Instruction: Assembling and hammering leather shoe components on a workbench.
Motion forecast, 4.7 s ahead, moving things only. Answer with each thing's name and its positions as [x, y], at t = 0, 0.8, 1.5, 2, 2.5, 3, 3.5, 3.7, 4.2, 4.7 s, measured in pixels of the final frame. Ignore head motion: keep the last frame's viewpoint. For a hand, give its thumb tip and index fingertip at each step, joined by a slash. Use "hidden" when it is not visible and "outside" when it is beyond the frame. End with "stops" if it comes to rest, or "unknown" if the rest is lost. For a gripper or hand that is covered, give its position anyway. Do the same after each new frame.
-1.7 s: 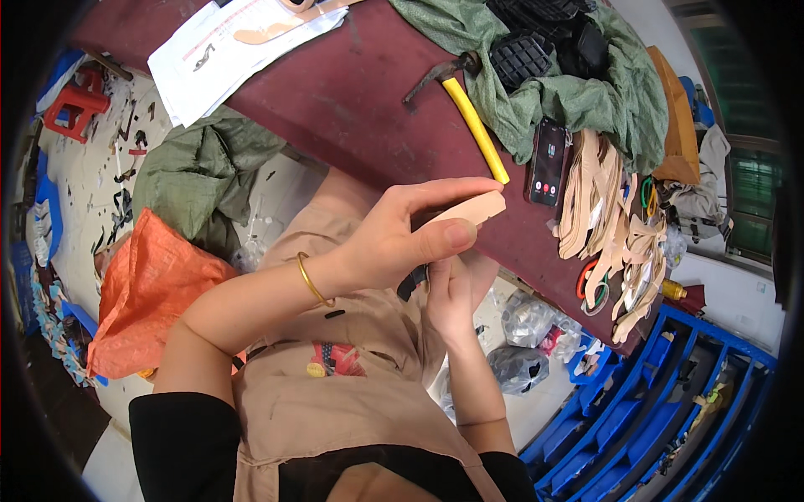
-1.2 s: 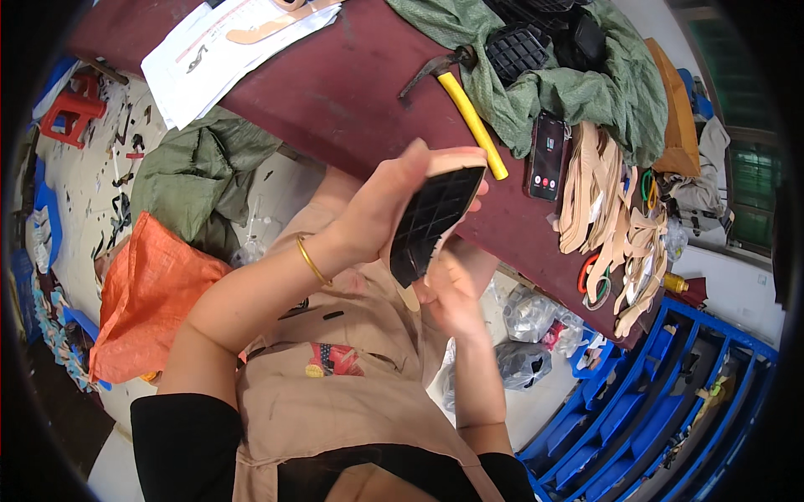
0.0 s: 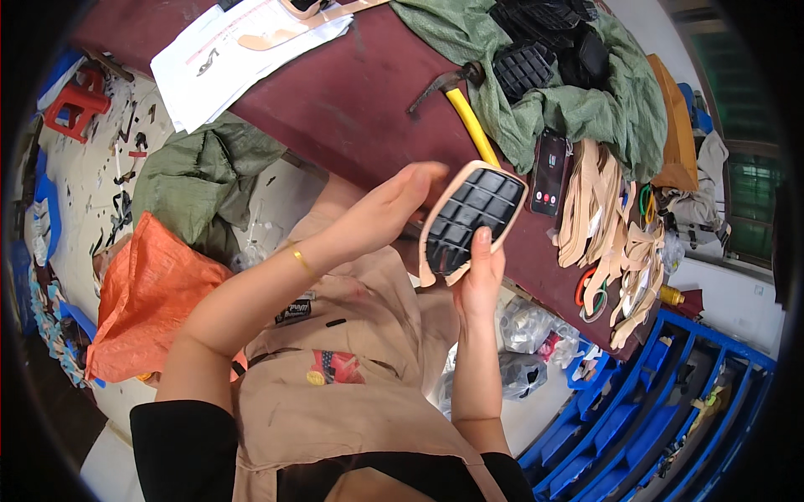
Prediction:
black sole block with beige trim: [472, 221] [445, 172] [441, 185] [421, 190] [329, 100] [341, 89] [350, 90] [356, 88] [359, 92] [369, 94]
yellow-handled hammer: [466, 115] [466, 115] [466, 115] [466, 115] [489, 86] [426, 73] [420, 111] [412, 124] [461, 94] [474, 107]
left hand: [430, 181]/[448, 188] [456, 144]/[471, 139] [464, 166]/[472, 168] [452, 158]/[451, 161] [319, 158]/[338, 130] [350, 128]/[354, 126] [350, 127]/[355, 122] [350, 130]/[355, 125] [361, 121]/[361, 122] [360, 108]/[354, 128]
right hand: [485, 228]/[472, 206] [491, 186]/[445, 188] [503, 177]/[484, 185] [469, 164]/[469, 157] [494, 101]/[506, 77] [434, 90]/[435, 58] [434, 136]/[433, 103] [424, 152]/[424, 119] [461, 118]/[470, 91] [376, 108]/[375, 125]

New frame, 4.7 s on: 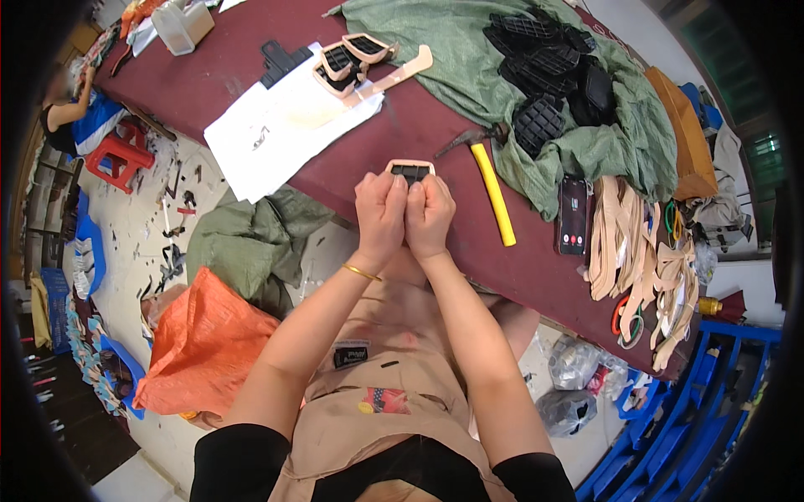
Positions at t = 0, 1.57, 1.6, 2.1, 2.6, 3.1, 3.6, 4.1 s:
black sole block with beige trim: [410, 176] [352, 64] [352, 64] [352, 64] [352, 54] [353, 64] [353, 64] [347, 65]
beige leather strip: [371, 90] [501, 189] [507, 192] [352, 209] [399, 115] stops
beige leather strip: hidden hidden hidden [473, 277] [619, 335] [581, 301] [440, 182] [577, 310]
left hand: [402, 179]/[398, 197] [467, 230]/[492, 193] [471, 236]/[494, 198] [313, 159]/[325, 152] [353, 56]/[341, 42] [339, 35]/[336, 26] [462, 145]/[497, 138] [331, 70]/[332, 61]
right hand: [415, 178]/[416, 192] [481, 214]/[487, 203] [486, 217]/[492, 207] [526, 295]/[508, 274] [635, 356]/[624, 331] [611, 294]/[599, 279] [465, 265]/[446, 248] [594, 304]/[569, 292]

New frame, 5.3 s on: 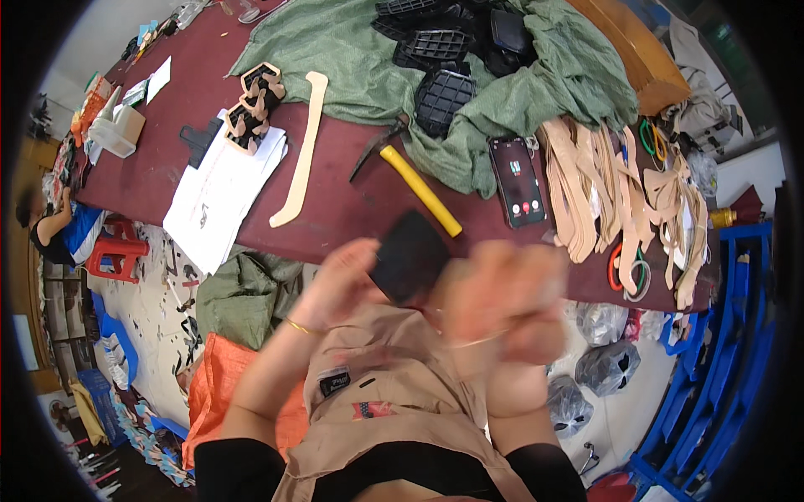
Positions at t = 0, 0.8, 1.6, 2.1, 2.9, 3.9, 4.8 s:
beige leather strip: [502, 295] [427, 336] [435, 343] [413, 363] [419, 404] [393, 331] [375, 338]
black sole block: [408, 256] [409, 282] [411, 296] [396, 314] [389, 384] [422, 285] [403, 313]
left hand: [363, 251]/[383, 246] [395, 295]/[397, 264] [394, 311]/[405, 273] [382, 335]/[403, 280] [348, 403]/[384, 356] [325, 269]/[335, 253] [370, 257]/[380, 248]
right hand: [518, 366]/[520, 319] [438, 335]/[448, 333] [445, 339]/[457, 330] [432, 328]/[443, 313] [415, 274]/[412, 266] [437, 276]/[439, 247] [407, 319]/[418, 265]

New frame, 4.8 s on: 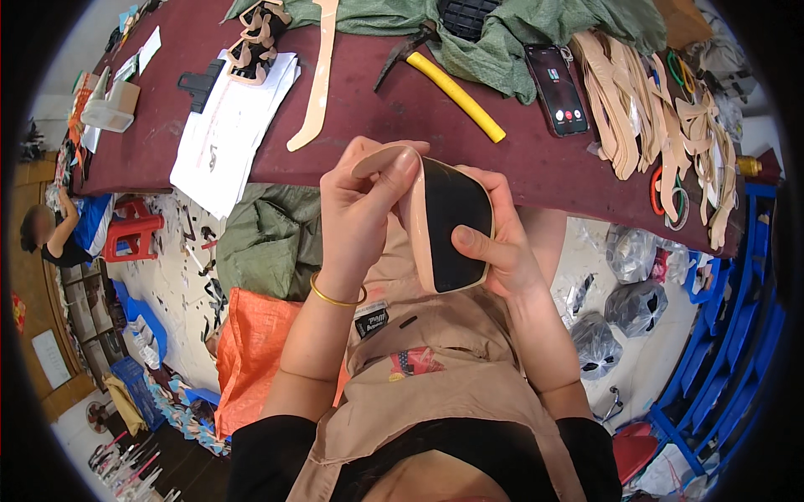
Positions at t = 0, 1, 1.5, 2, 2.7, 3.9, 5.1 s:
beige leather strip: [423, 257] [463, 237] [488, 165] [452, 213] [409, 214] [374, 136] hidden
black sole block: [452, 226] [436, 214] [475, 215] [498, 184] [437, 207] [403, 134] hidden
left hand: [411, 159]/[421, 149] [401, 101]/[439, 142] [393, 150]/[452, 126] [431, 177]/[455, 157] [385, 157]/[445, 157] [348, 101]/[410, 88] unknown
right hand: [461, 229]/[463, 172] [453, 155]/[429, 156] [487, 205]/[460, 184] [565, 155]/[525, 129] [461, 252]/[462, 231] [548, 116]/[577, 81] [540, 106]/[554, 78]

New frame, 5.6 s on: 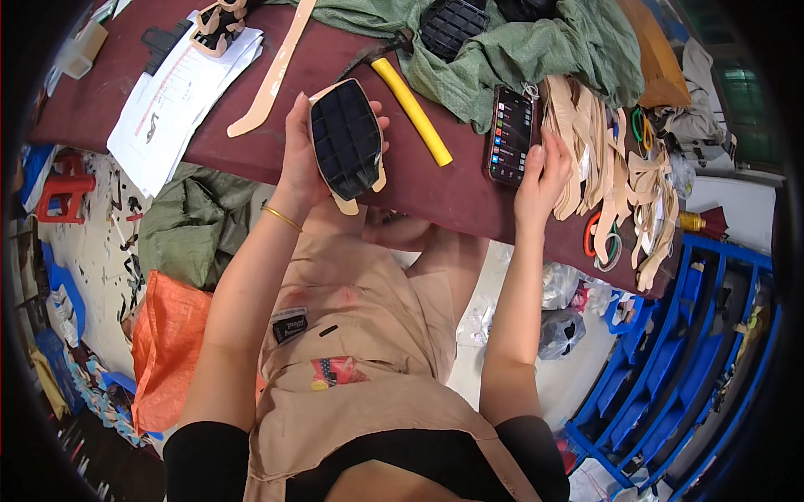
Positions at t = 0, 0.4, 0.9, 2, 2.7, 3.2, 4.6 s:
beige leather strip: [313, 134] [311, 131] [310, 131] hidden [308, 129] [295, 161] [284, 234]
black sole block: [345, 139] [344, 140] [343, 138] hidden [343, 137] [333, 164] [308, 224]
right hand: [530, 148]/[541, 128] [515, 155]/[525, 137] [517, 150]/[526, 134] [505, 192]/[505, 176] [505, 192]/[505, 175] [510, 190]/[510, 174] [339, 266]/[342, 248]

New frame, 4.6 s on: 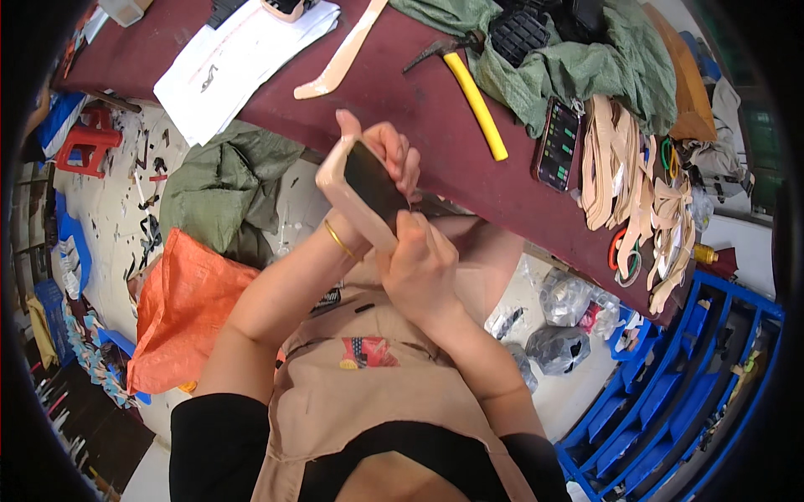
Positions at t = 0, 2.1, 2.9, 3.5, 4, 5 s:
yellow-handled hammer: [469, 90] [469, 90] [469, 66] [470, 119] [453, 74] [429, 75]
beige leather strip: [345, 195] [420, 238] [416, 76] [419, 74] [415, 75] outside
black sole block: [372, 188] [407, 221] [406, 108] [410, 108] [407, 107] outside
left hand: [338, 103]/[389, 154] [424, 170]/[427, 173] [389, 143]/[393, 136] [387, 147]/[395, 143] [386, 146]/[390, 143] outside
right hand: [392, 236]/[403, 216] [434, 176]/[438, 168] [478, 100]/[475, 67] [481, 159]/[482, 114] [464, 111]/[466, 73] [430, 92]/[424, 62]

